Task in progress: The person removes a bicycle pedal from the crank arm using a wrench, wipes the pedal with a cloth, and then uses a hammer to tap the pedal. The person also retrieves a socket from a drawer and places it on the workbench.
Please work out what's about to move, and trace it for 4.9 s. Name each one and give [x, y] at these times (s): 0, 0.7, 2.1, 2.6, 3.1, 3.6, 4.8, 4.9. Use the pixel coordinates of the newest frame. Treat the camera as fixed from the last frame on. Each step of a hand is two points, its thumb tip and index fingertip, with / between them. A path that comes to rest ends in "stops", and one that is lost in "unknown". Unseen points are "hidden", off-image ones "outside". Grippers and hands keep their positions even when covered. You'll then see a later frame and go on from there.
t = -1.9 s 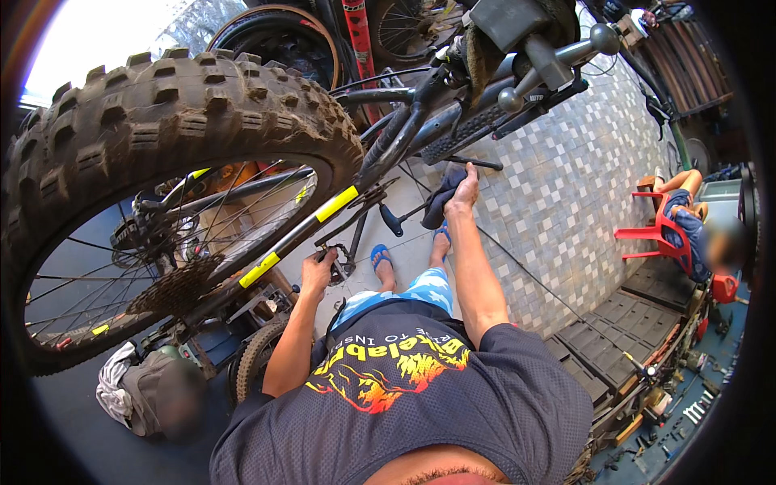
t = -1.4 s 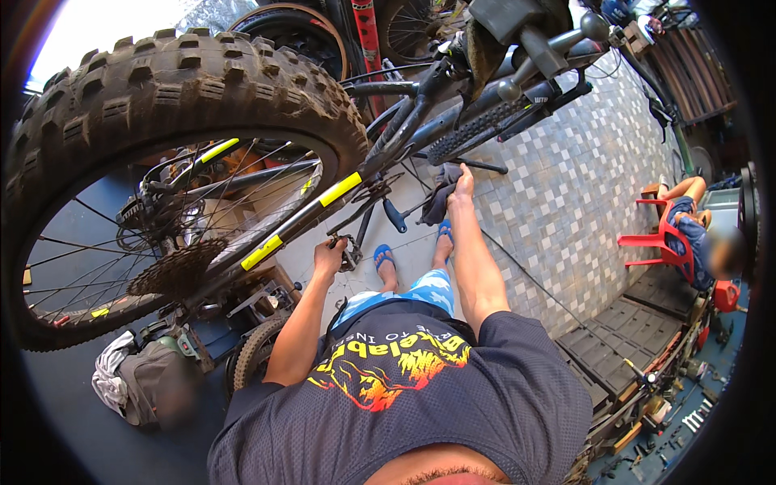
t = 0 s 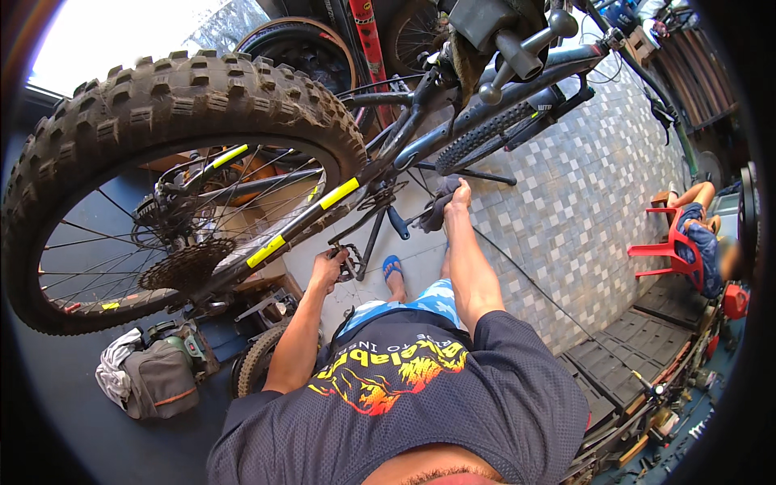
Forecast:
dark grey cloth: [438, 206] [451, 206] [388, 230] [476, 270] [551, 420] outside hidden hidden
crank arm with chainring and pedal: [353, 226] [353, 230] [356, 225] [350, 230] [344, 211] [349, 204] [349, 222] [349, 220]
left hand: [348, 250]/[346, 254] [344, 255]/[344, 257] [356, 241]/[360, 245] [351, 237]/[354, 238] [328, 206]/[333, 203] [342, 202]/[341, 194] [348, 254]/[345, 248] [349, 256]/[345, 250]
right hand: [461, 175]/[453, 175] [470, 172]/[461, 176] [384, 228]/[403, 215] [488, 254]/[507, 254] [578, 423]/[577, 410] outside [404, 237]/[403, 208] [398, 234]/[394, 212]

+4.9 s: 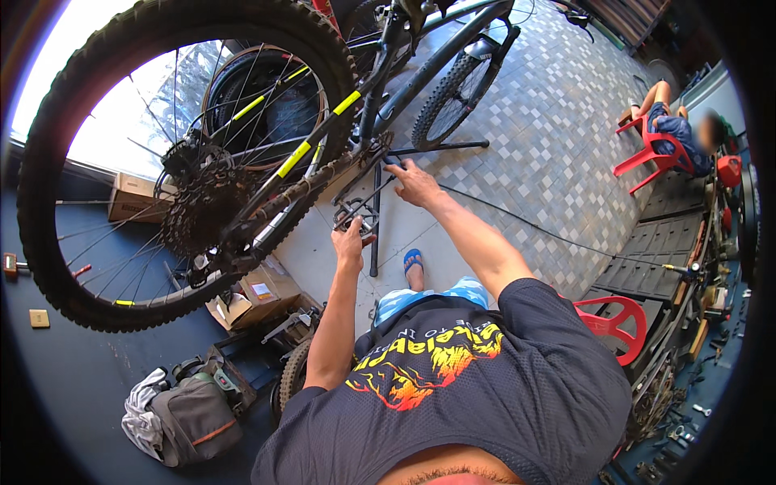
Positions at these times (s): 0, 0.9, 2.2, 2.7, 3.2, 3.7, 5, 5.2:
blue T-handle hex wrench: [394, 164] [412, 188] [425, 209] stops
right hand: [399, 188]/[389, 169] [410, 195]/[409, 193] [419, 197]/[413, 206] [417, 203]/[420, 201] [411, 203]/[413, 204] [417, 202]/[421, 193] [412, 203]/[414, 205] [418, 204]/[424, 198]

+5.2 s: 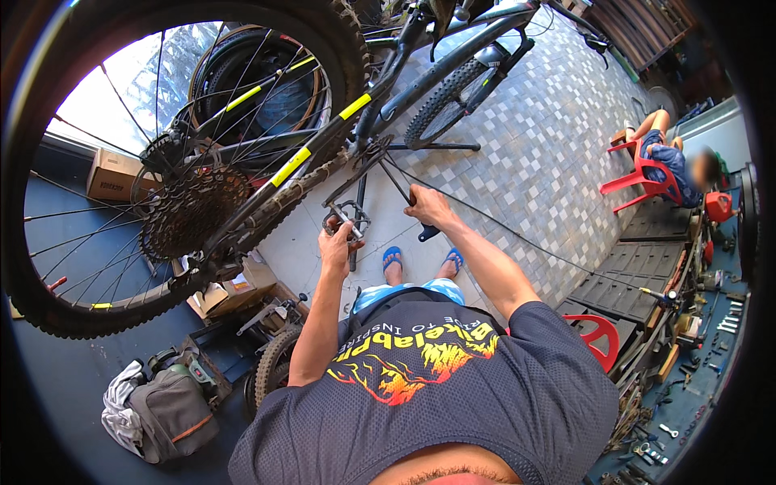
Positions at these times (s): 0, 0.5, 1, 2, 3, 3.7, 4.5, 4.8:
blue T-handle hex wrench: [417, 215] [417, 214] [419, 211] [420, 213] [417, 220] [436, 228] [503, 318] [476, 376]
crank arm with chainring and pedal: [346, 184] [346, 184] [346, 184] [346, 183] [352, 187] [389, 212] [493, 276] [499, 338]
left hand: [350, 222]/[346, 219] [350, 222]/[347, 219] [349, 222]/[348, 219] [333, 208]/[345, 211] [338, 184]/[354, 196] [389, 228]/[392, 232] [466, 307]/[459, 292] [475, 365]/[480, 351]
right hand: [408, 209]/[415, 203] [407, 214]/[414, 202] [408, 208]/[414, 198] [411, 205]/[415, 201] [405, 214]/[404, 212] [428, 225]/[429, 218] [503, 310]/[503, 305] [514, 357]/[506, 341]

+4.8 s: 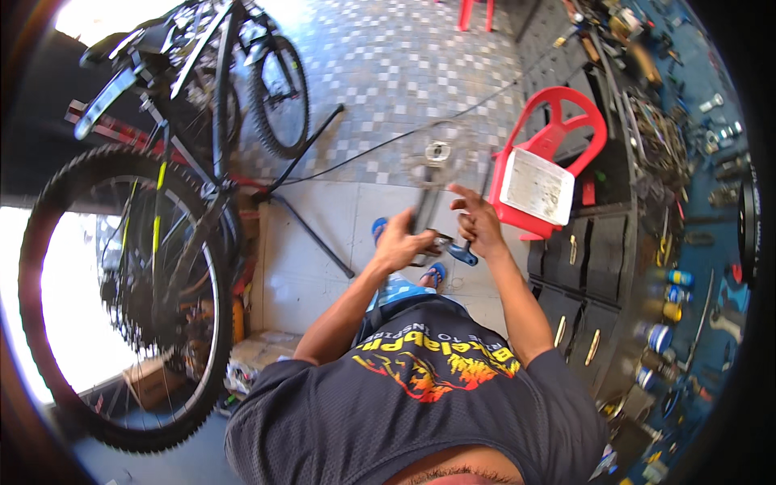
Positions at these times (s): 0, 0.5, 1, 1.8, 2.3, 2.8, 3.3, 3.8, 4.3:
blue T-handle hex wrench: [466, 242] [475, 264] [448, 239] [460, 266] [551, 368] [609, 377] [638, 327] [632, 310] [631, 292]
crank arm with chainring and pedal: [429, 194] [476, 213] [445, 186] [484, 219] [596, 360] [644, 370] [665, 311] [658, 293] [655, 277]
yellow and black screwdriver: hidden hidden hidden hidden [664, 254] [664, 254] [664, 254] [650, 251] [668, 200]
left hand: [435, 233]/[432, 221] [389, 204]/[394, 208] [236, 194]/[252, 188] [368, 200]/[371, 204] [496, 262]/[489, 255] [538, 308]/[535, 298] [617, 273]/[613, 262] [640, 247]/[642, 237] [661, 214]/[660, 199]
right hand: [473, 193]/[456, 191] [496, 204]/[471, 190] [467, 178]/[445, 169] [492, 222]/[484, 212] [590, 351]/[591, 345] [645, 364]/[638, 358] [665, 300]/[658, 309] [652, 289]/[648, 300] [650, 273]/[645, 284]

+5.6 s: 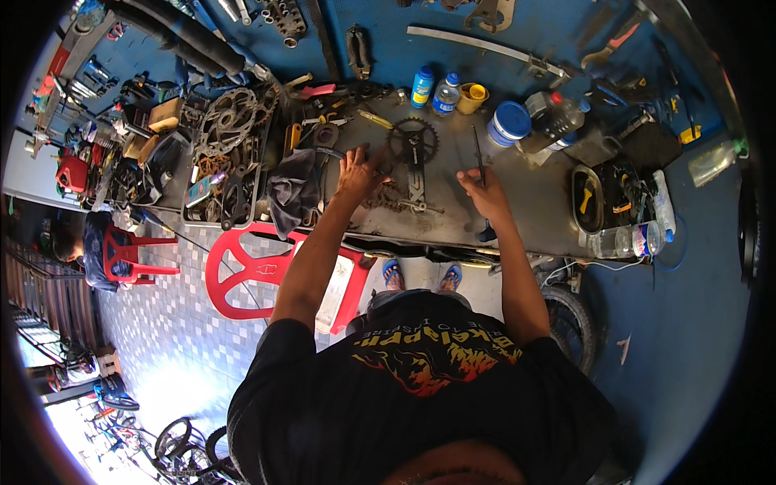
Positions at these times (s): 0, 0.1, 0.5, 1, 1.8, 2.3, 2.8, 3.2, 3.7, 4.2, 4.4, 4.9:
blue T-handle hex wrench: [484, 194] [482, 189] [387, 210] [312, 161] [237, 239] hidden hidden hidden hidden hidden hidden hidden
white plastic tray: [332, 291] [332, 291] [332, 291] [332, 291] [332, 291] [332, 291] [332, 291] [332, 291] [325, 284] [299, 319] [275, 328] [203, 205]
left hand: [387, 178]/[384, 149] [387, 175]/[378, 146] [373, 269]/[358, 258] [395, 383]/[388, 385] [399, 419]/[397, 422] [408, 450]/[418, 443] [426, 439]/[430, 437] [389, 452]/[396, 451] [405, 443]/[410, 445] [305, 389]/[301, 385] [272, 376]/[273, 362] [201, 265]/[203, 255]
right hand: [460, 171]/[470, 177] [463, 168]/[467, 170] [377, 170]/[367, 169] [300, 156]/[299, 149] [246, 250]/[236, 220] [344, 446]/[329, 447] [355, 332]/[347, 323] [365, 295]/[356, 285] [354, 259]/[355, 246] [339, 276]/[341, 268] [319, 271]/[323, 263] [256, 116]/[255, 106]

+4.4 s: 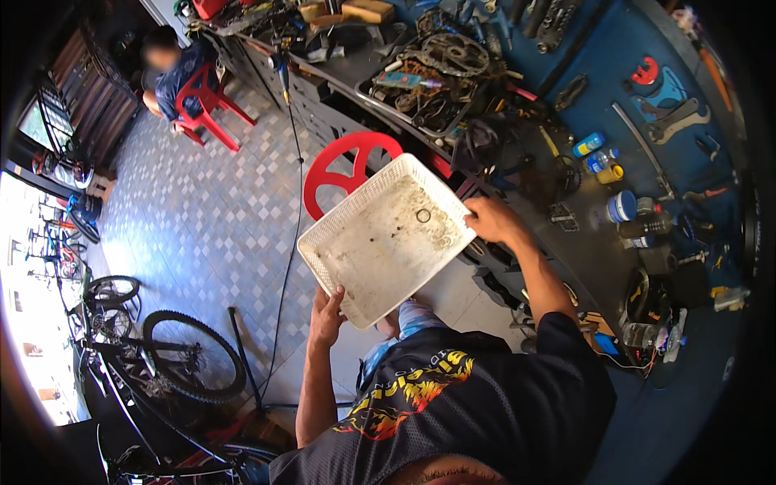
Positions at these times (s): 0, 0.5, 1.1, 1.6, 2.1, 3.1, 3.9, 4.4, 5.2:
white plastic tray: [387, 239] [420, 89] [432, 66] [424, 62] stops
black crank arm with spindle: hidden hidden hidden hidden hidden hidden [257, 456] [245, 458] [238, 469]
left hand: [339, 286]/[335, 275] [383, 129]/[372, 127] [381, 90]/[376, 103] [348, 314]/[348, 322] [359, 407]/[362, 410] [316, 403]/[317, 403] [253, 455]/[251, 461] [242, 459]/[240, 455] [227, 461]/[233, 464]
right hand: [466, 216]/[469, 212] [502, 71]/[501, 64] [503, 54]/[506, 46] [370, 165]/[357, 133] [291, 415]/[258, 414] [287, 378]/[275, 376] [244, 453]/[228, 453] [247, 453]/[231, 454] [253, 456]/[233, 454]

